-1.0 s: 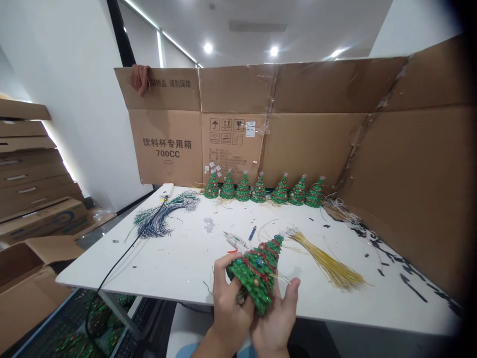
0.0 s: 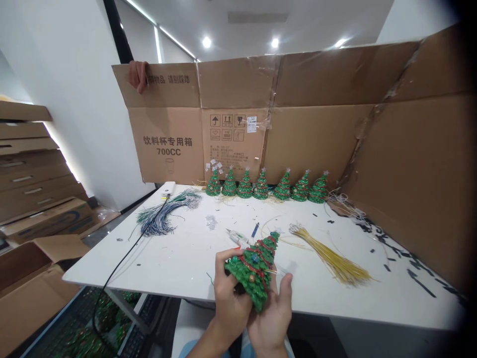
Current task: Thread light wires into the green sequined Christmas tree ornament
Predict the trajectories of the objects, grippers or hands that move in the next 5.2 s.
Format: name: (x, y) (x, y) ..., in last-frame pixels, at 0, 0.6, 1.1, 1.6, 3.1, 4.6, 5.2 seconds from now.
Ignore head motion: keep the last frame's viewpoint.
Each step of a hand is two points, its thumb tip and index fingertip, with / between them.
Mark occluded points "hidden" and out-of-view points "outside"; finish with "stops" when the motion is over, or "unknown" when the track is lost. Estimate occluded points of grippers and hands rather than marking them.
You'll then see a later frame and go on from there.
green sequined Christmas tree ornament with light wires: (255, 267) (257, 270) (253, 268) (253, 269) (261, 268) (269, 271) (266, 270)
left hand: (250, 276)/(254, 267) (251, 273)/(254, 264) (249, 275)/(252, 267) (248, 275)/(252, 270) (252, 277)/(259, 268) (257, 278)/(257, 281) (258, 286)/(262, 286)
right hand: (287, 270)/(267, 248) (281, 264)/(267, 248) (281, 268)/(265, 250) (276, 264)/(260, 248) (277, 262)/(266, 251) (285, 258)/(270, 248) (285, 259)/(271, 249)

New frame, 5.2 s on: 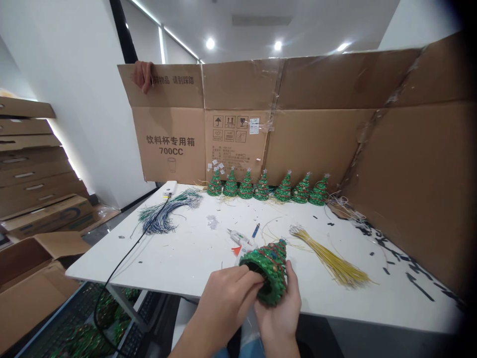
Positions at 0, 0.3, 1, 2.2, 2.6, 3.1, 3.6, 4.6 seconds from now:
left hand: (260, 285)/(264, 285) (259, 283)/(264, 286) (257, 284)/(261, 287) (253, 287)/(258, 292) (266, 287)/(277, 290) (272, 282)/(276, 276) (267, 282)/(271, 285) (262, 286)/(260, 304)
right hand: (287, 259)/(272, 249) (287, 259)/(273, 249) (284, 259)/(270, 250) (282, 262)/(266, 254) (289, 263)/(273, 254) (295, 269)/(288, 255) (292, 266)/(284, 254) (291, 260)/(278, 251)

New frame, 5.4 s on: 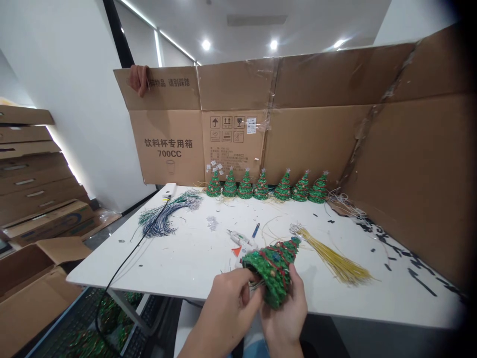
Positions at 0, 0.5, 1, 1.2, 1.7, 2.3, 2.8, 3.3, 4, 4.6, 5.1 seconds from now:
green sequined Christmas tree ornament with light wires: (273, 267) (271, 272) (269, 275) (266, 274) (263, 277) (266, 271) (270, 268) (273, 265) (236, 261) stops
left hand: (258, 289)/(259, 295) (255, 283)/(247, 297) (257, 283)/(253, 300) (253, 283)/(252, 304) (247, 291)/(239, 322) (256, 284)/(251, 299) (265, 284)/(271, 281) (273, 286)/(275, 272) (242, 262)/(239, 275) (242, 268)/(234, 281) (243, 270)/(238, 279)
right hand: (290, 262)/(277, 251) (290, 270)/(282, 254) (287, 273)/(284, 256) (285, 273)/(281, 255) (283, 280)/(275, 258) (285, 271)/(276, 255) (288, 268)/(277, 253) (288, 266)/(283, 253) (254, 265)/(253, 262) (251, 265)/(249, 268) (253, 265)/(253, 266)

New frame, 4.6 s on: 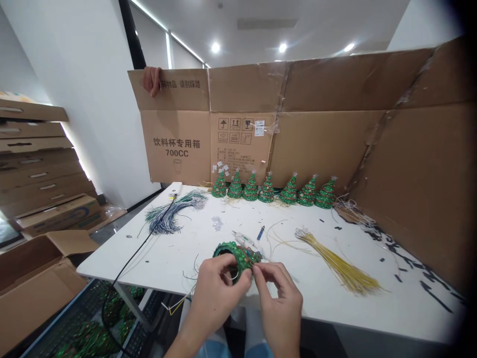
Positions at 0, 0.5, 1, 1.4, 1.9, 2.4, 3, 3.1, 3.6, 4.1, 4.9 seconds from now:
green sequined Christmas tree ornament with light wires: (238, 261) (239, 262) (239, 263) (241, 264) (243, 263) (238, 260) (256, 261) (259, 262) stops
left hand: (248, 269)/(240, 281) (249, 271)/(244, 279) (251, 273)/(245, 282) (255, 274)/(250, 282) (258, 275)/(254, 282) (249, 267)/(244, 276) (248, 267)/(250, 272) (251, 264)/(254, 270) (248, 276)/(253, 283) (246, 272)/(248, 280) (246, 266)/(238, 280)
right hand: (257, 267)/(255, 269) (260, 267)/(259, 267) (262, 266)/(259, 268) (264, 268)/(261, 269) (264, 268)/(263, 268) (267, 262)/(266, 262) (278, 264)/(258, 247) (277, 266)/(260, 248) (274, 264)/(260, 251) (280, 262)/(265, 251) (282, 263)/(265, 251)

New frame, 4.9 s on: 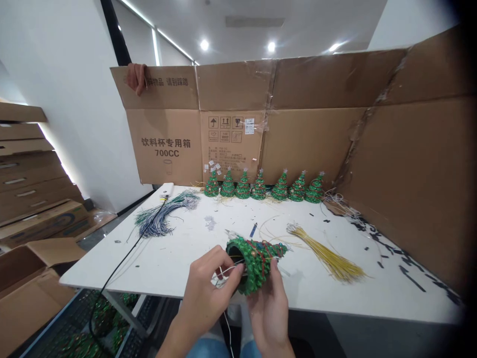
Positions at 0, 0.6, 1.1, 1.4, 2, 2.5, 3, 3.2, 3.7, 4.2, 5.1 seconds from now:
green sequined Christmas tree ornament with light wires: (253, 263) (252, 265) (254, 264) (254, 262) (248, 266) (239, 260) (234, 259) (232, 260) (227, 262) (227, 266) (230, 263)
left hand: (237, 265)/(231, 279) (226, 270)/(229, 294) (238, 270)/(241, 274) (239, 268)/(242, 276) (233, 265)/(229, 280) (223, 260)/(222, 275) (222, 263)/(223, 278) (223, 263)/(223, 279) (223, 261)/(222, 273) (222, 266)/(221, 278) (225, 262)/(225, 273)
right hand: (273, 260)/(257, 249) (272, 260)/(254, 250) (273, 262)/(256, 251) (272, 262)/(257, 251) (264, 265)/(251, 252) (256, 263)/(253, 255) (265, 261)/(260, 256) (261, 264)/(257, 273) (247, 268)/(248, 283) (245, 272)/(248, 287) (249, 269)/(252, 284)

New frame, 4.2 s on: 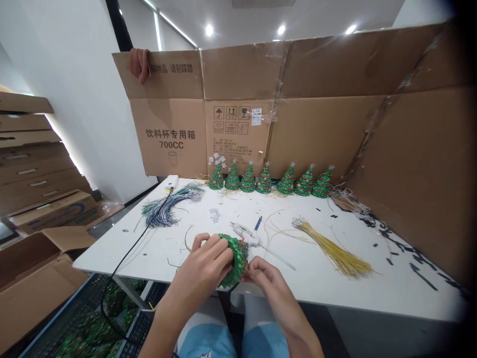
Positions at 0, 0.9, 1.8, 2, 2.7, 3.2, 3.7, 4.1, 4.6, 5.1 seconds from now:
green sequined Christmas tree ornament with light wires: (233, 258) (237, 254) (236, 253) (241, 254) (238, 257) (239, 257) (239, 257) (240, 256) (232, 257) (255, 261)
left hand: (228, 257)/(227, 268) (231, 254)/(231, 264) (230, 253)/(231, 262) (231, 255)/(233, 264) (231, 256)/(231, 267) (229, 255)/(223, 266) (227, 259)/(220, 274) (225, 260)/(222, 275) (226, 255)/(219, 275) (244, 260)/(233, 281)
right hand: (251, 263)/(254, 278) (255, 261)/(258, 276) (256, 260)/(259, 274) (261, 255)/(259, 270) (254, 264)/(256, 277) (253, 264)/(257, 278) (254, 266)/(258, 283) (256, 263)/(257, 279) (254, 251)/(247, 251) unknown

